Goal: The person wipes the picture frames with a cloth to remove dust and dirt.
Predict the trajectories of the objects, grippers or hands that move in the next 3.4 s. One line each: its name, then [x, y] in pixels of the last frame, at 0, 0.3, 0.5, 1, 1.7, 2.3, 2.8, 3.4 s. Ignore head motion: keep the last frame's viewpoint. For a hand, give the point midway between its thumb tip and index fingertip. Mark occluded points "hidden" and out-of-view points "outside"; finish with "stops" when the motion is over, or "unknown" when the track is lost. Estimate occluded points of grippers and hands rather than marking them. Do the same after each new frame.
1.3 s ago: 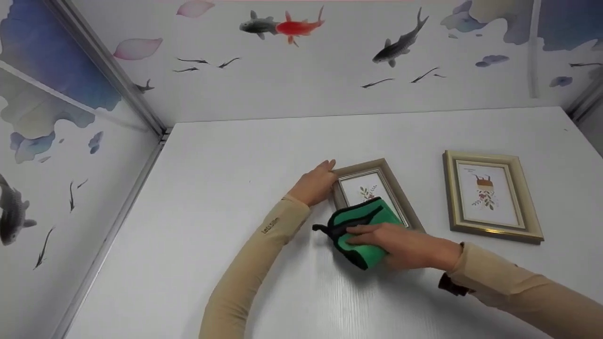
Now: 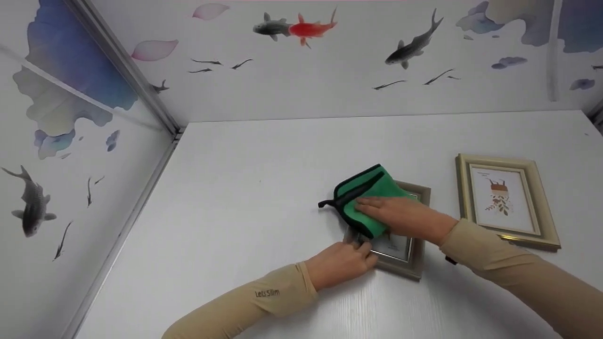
green cloth with black trim: [371, 200] [387, 176] [386, 183] [388, 177] [364, 186] [362, 187] [382, 163] [422, 150]
gray-brown picture frame: [389, 226] [389, 230] [389, 230] [389, 230] [389, 232] [390, 230] [389, 227] [359, 182]
left hand: [368, 258] [368, 258] [370, 260] [368, 259] [364, 254] [365, 255] [366, 255] [350, 214]
right hand: [373, 214] [377, 183] [376, 194] [385, 189] [361, 199] [366, 201] [390, 171] [430, 149]

